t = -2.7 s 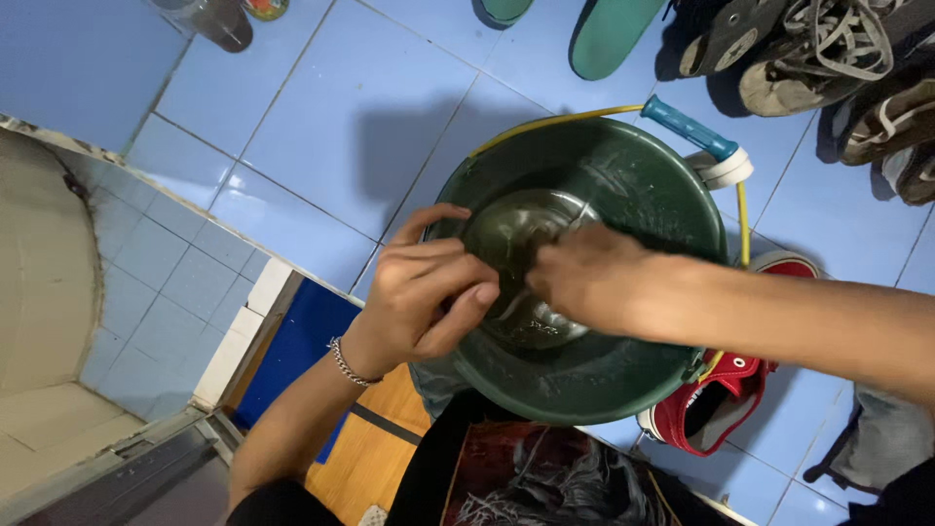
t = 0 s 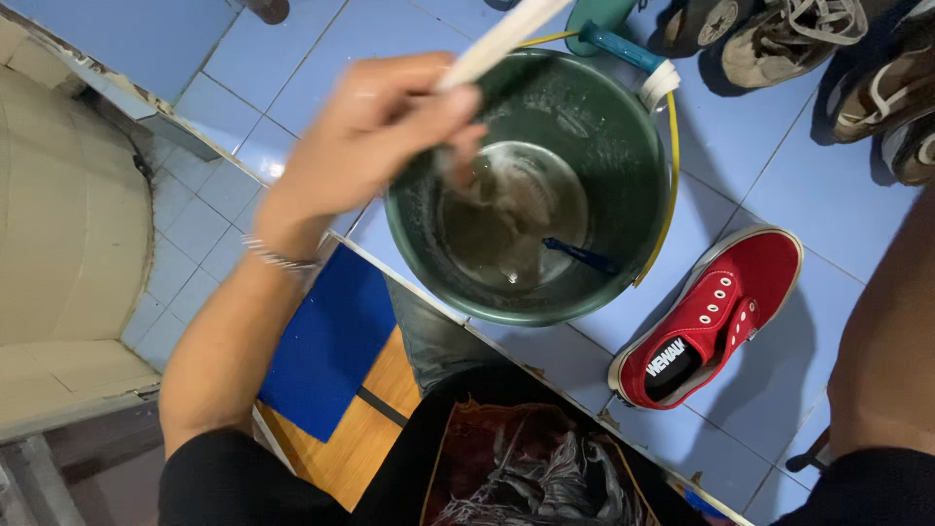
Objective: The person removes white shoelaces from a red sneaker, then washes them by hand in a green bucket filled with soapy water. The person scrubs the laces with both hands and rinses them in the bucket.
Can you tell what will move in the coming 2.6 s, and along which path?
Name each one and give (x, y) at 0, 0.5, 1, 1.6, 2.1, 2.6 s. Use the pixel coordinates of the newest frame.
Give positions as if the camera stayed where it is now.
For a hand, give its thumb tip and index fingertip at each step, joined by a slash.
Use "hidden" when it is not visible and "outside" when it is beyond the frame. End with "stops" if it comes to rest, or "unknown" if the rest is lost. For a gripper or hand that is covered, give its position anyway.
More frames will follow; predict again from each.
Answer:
white shoelace: (489, 51) (502, 136) (524, 107) (521, 127) (515, 241) (511, 118)
left hand: (469, 107)/(472, 148) (562, 85)/(504, 155) (480, 125)/(438, 170) (480, 153)/(491, 173) (511, 217)/(462, 228) (476, 128)/(464, 171)

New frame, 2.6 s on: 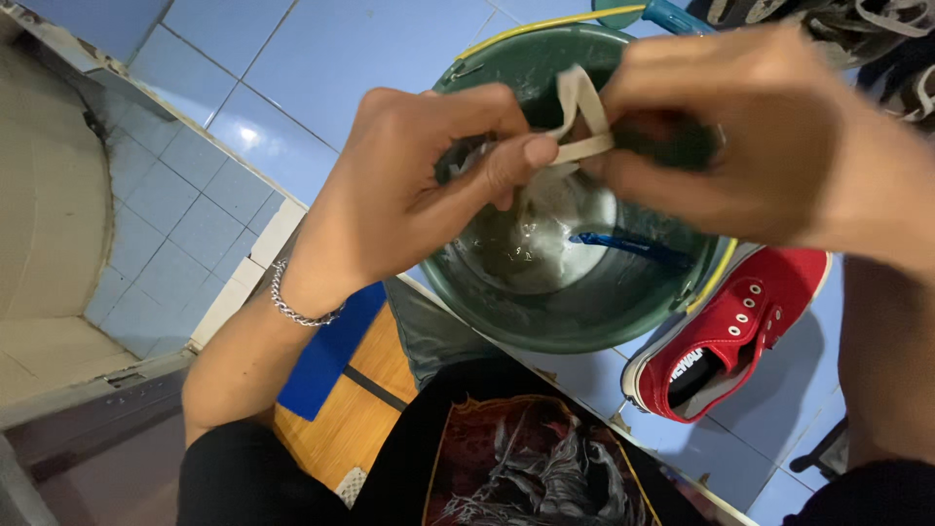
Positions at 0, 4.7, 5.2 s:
white shoelace: (579, 129) (611, 167) (623, 113)
left hand: (550, 151)/(519, 196) (726, 60)/(707, 118) (719, 99)/(634, 144)

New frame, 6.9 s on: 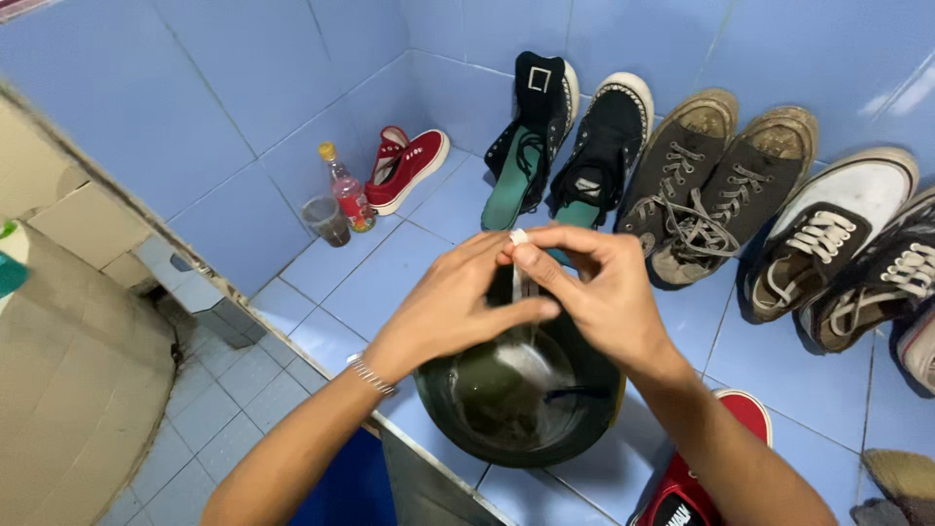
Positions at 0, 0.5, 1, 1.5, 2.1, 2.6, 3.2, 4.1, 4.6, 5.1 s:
white shoelace: (522, 275) (555, 270) (528, 303) (512, 297) (501, 381) (526, 415) (547, 372) (505, 288) (482, 461) (617, 320)
left hand: (548, 318)/(523, 275) (542, 364)/(508, 377) (517, 407)/(488, 371) (503, 275)/(515, 295) (470, 374)/(462, 402) (506, 416)/(487, 432) (539, 323)/(516, 361) (547, 251)/(523, 307) (621, 284)/(623, 326) (665, 297)/(664, 328)
right hand: (511, 258)/(510, 247) (598, 157)/(582, 159) (530, 221)/(511, 211) (501, 299)/(518, 281) (532, 399)/(529, 376) (578, 444)/(578, 416) (552, 418)/(566, 420) (522, 419)/(499, 429) (567, 478)/(567, 471) (572, 403)/(549, 362)

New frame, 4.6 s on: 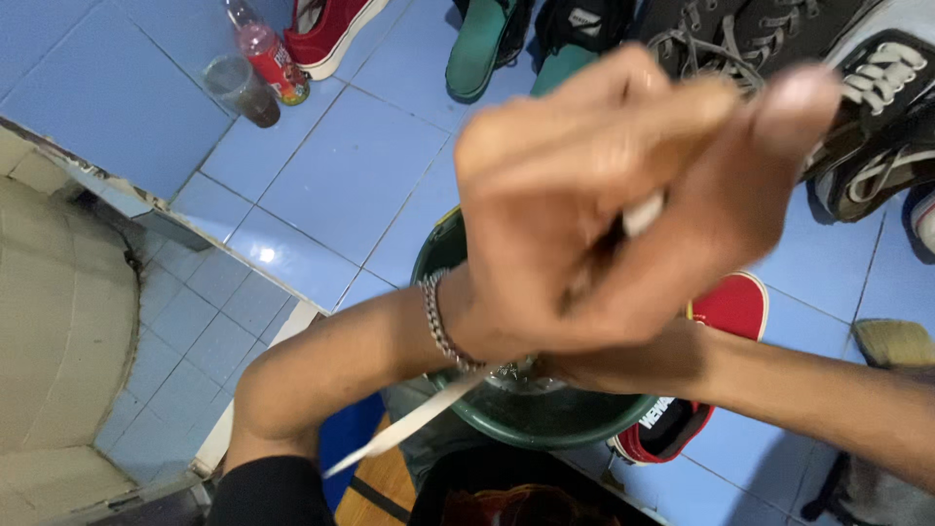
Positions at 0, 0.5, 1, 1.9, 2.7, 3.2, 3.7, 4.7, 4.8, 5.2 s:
white shoelace: (453, 392) (636, 217) (595, 209) (517, 312) (539, 330) (544, 334) (547, 270) (576, 272) (551, 260) (542, 252)
left hand: (736, 177)/(683, 251) (782, 192)/(739, 240) (737, 109)/(633, 215) (619, 255)/(533, 295) (599, 172)/(522, 261) (594, 171)/(528, 269) (641, 215)/(573, 265) (658, 247)/(586, 273) (646, 223)/(577, 264) (629, 207)/(635, 212)
right hand: (549, 374)/(548, 365) (560, 316)/(531, 267) (557, 336)/(564, 360) (582, 306)/(558, 323) (545, 356)/(514, 362) (533, 376)/(525, 344) (584, 269)/(597, 276) (603, 286)/(605, 289) (576, 292)/(560, 292) (543, 316)/(553, 305)

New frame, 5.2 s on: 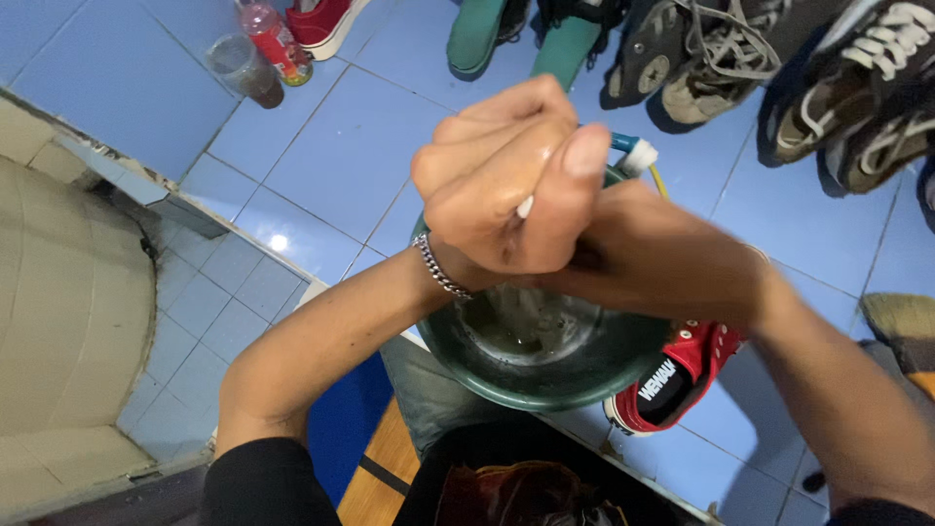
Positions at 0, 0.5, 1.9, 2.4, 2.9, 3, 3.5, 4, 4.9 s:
white shoelace: (524, 209) (509, 268) (513, 286) (496, 273) (511, 277) (519, 285) (527, 294) (493, 255) (501, 241)
left hand: (601, 151)/(602, 150) (421, 87)/(450, 173) (402, 207)/(399, 207) (594, 229)/(505, 255) (459, 147)/(455, 191) (475, 110)/(475, 157) (572, 128)/(608, 131) (379, 109)/(467, 84) (411, 57)/(492, 123)
right hand: (532, 280)/(543, 270) (521, 329)/(531, 330) (536, 365)/(508, 299) (543, 287)/(521, 296) (536, 341)/(555, 345) (560, 337)/(561, 340) (530, 256)/(540, 270) (543, 320)/(516, 326) (547, 321)/(546, 322)

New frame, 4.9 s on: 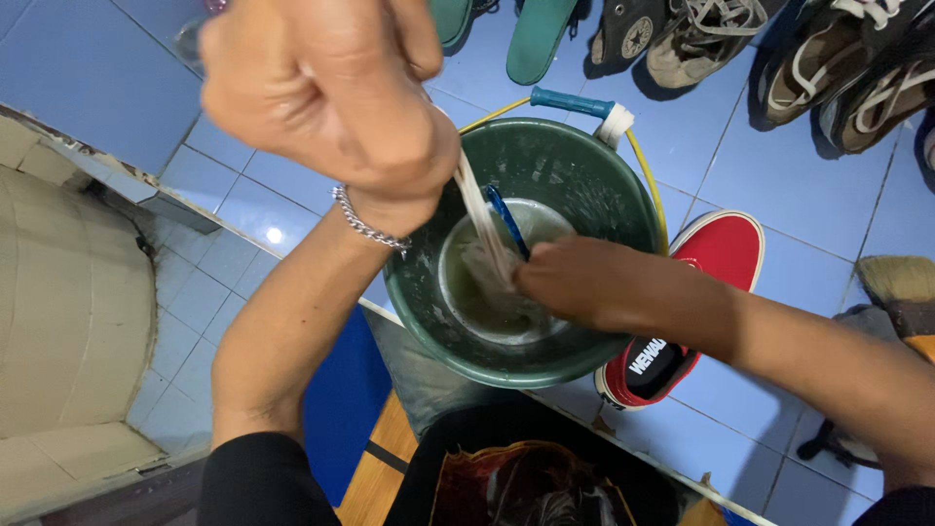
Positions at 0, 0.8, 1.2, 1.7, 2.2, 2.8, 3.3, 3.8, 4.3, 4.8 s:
white shoelace: (479, 212) (484, 223) (496, 213) (477, 233) (484, 197) (494, 210) (506, 220) (479, 192) (498, 176) (480, 209)
left hand: outside/(442, 73) outside/(467, 101) outside/(458, 109) outside/(452, 104) outside/(436, 117) (443, 14)/(406, 119) outside/(397, 82) (480, 8)/(446, 48) (479, 16)/(450, 68) outside/(454, 76)
right hand: (538, 296)/(538, 297) (499, 206)/(499, 182) (495, 197)/(491, 193) (499, 214)/(502, 239) (495, 227)/(491, 253) (493, 250)/(471, 266) (522, 295)/(526, 301) (496, 185)/(510, 227) (582, 293)/(538, 268) (477, 176)/(507, 203)

